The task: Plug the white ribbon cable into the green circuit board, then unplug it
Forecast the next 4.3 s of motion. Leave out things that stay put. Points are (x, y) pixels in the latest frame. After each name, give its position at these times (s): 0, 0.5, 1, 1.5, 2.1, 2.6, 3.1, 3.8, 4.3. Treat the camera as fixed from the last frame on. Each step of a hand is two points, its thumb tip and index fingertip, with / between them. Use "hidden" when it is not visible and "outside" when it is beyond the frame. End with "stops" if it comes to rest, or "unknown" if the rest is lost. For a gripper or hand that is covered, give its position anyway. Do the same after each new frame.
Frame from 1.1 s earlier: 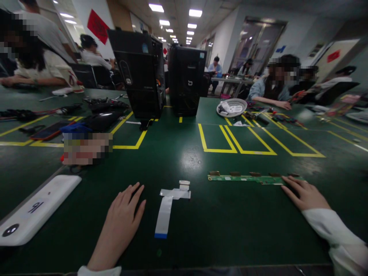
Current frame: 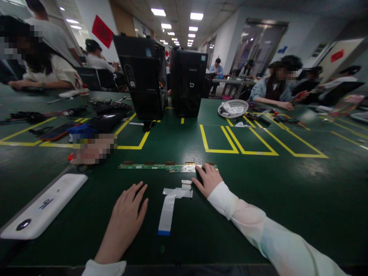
white ribbon cable: (169, 202) (169, 202) (169, 202) (176, 201) (178, 196) (176, 195) (175, 194) stops
left hand: (147, 200)/(146, 185) (147, 200)/(146, 185) (163, 208)/(169, 191) (194, 209)/(192, 187) (192, 206)/(191, 182) (193, 205)/(191, 181) (189, 199)/(192, 181) (186, 195)/(192, 180) (171, 177)/(172, 167)
right hand: (192, 178)/(196, 167) (195, 183)/(193, 171) (196, 184)/(192, 171) (197, 184)/(193, 171) stops

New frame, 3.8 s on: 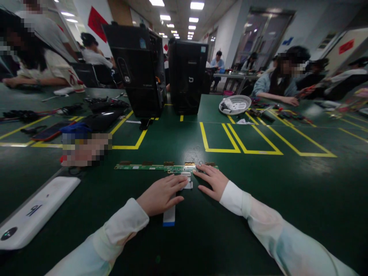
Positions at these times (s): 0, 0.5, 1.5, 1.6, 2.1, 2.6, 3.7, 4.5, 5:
green circuit board: (167, 167) (169, 169) (166, 170) (165, 170) (166, 171) (167, 173) (168, 172) (244, 185) (285, 181)
white ribbon cable: (171, 195) (170, 196) (170, 196) (170, 196) (171, 195) (172, 196) (173, 197) (247, 203) (271, 188)
left hand: (184, 199)/(190, 182) (167, 180)/(169, 168) (139, 205)/(139, 188) stops
right hand: (199, 187)/(193, 173) (199, 186)/(193, 172) (195, 191)/(187, 180) (191, 194)/(183, 182) (191, 194)/(184, 179) (192, 194)/(186, 180) (191, 194)/(185, 180) (267, 212)/(257, 193) unknown

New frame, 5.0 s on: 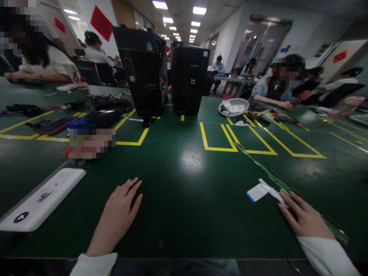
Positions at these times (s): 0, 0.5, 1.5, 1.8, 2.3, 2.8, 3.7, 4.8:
green circuit board: (276, 173) (303, 172) (308, 169) (308, 169) (308, 169) (308, 169) (308, 169) (296, 176)
white ribbon cable: (265, 185) (284, 174) (246, 170) (234, 169) (169, 186) (160, 204) stops

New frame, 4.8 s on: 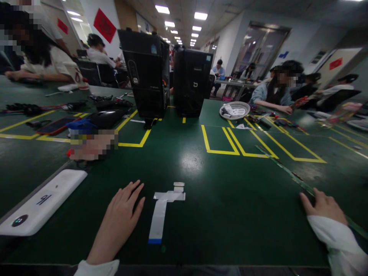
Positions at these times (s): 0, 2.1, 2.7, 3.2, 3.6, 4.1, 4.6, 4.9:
green circuit board: (299, 181) (250, 178) (195, 169) (165, 170) (166, 170) (172, 169) (176, 169) (175, 169)
white ribbon cable: (160, 209) (160, 209) (160, 209) (160, 209) (160, 209) (163, 207) (167, 206) (170, 201)
left hand: (145, 200)/(143, 184) (145, 200)/(143, 184) (145, 200)/(143, 184) (145, 199)/(143, 184) (145, 199)/(143, 184) (166, 212)/(174, 193) (186, 210)/(191, 193) (190, 203)/(193, 187)
right hand: (302, 191)/(314, 191) (287, 189)/(288, 184) (233, 189)/(228, 177) (202, 185)/(200, 173) (197, 188)/(191, 176) stops

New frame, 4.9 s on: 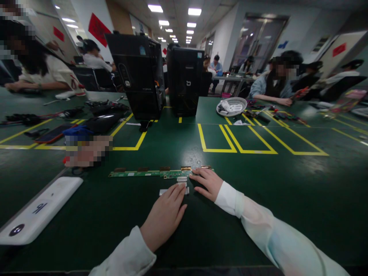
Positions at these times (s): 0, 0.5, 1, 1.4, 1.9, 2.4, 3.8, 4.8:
green circuit board: (162, 173) (162, 173) (163, 173) (163, 173) (163, 173) (162, 173) (261, 181) (281, 170)
white ribbon cable: (166, 203) (167, 202) (167, 200) (166, 200) (167, 200) (167, 201) (249, 192) (262, 167)
left hand: (185, 205)/(188, 188) (185, 202)/(187, 186) (183, 198)/(187, 184) (183, 195)/(187, 180) (143, 209)/(145, 191) (143, 203)/(142, 187) stops
right hand: (195, 188)/(189, 177) (193, 190)/(189, 176) (194, 191)/(189, 176) (194, 191)/(189, 176) (195, 189)/(189, 175) (187, 197)/(180, 182) (275, 212)/(269, 194) (276, 183)/(283, 177)

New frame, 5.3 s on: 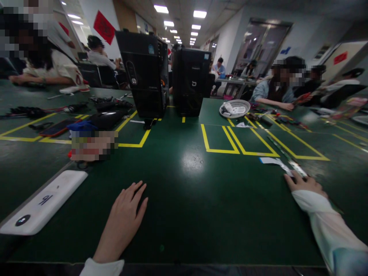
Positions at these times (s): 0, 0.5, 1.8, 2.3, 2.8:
white ribbon cable: (274, 161) (274, 167) (164, 207) (162, 211) (162, 211)
right hand: (286, 172)/(293, 172) (286, 171)/(293, 175) (191, 204)/(180, 192) (190, 209)/(177, 195) (225, 174)/(228, 163)

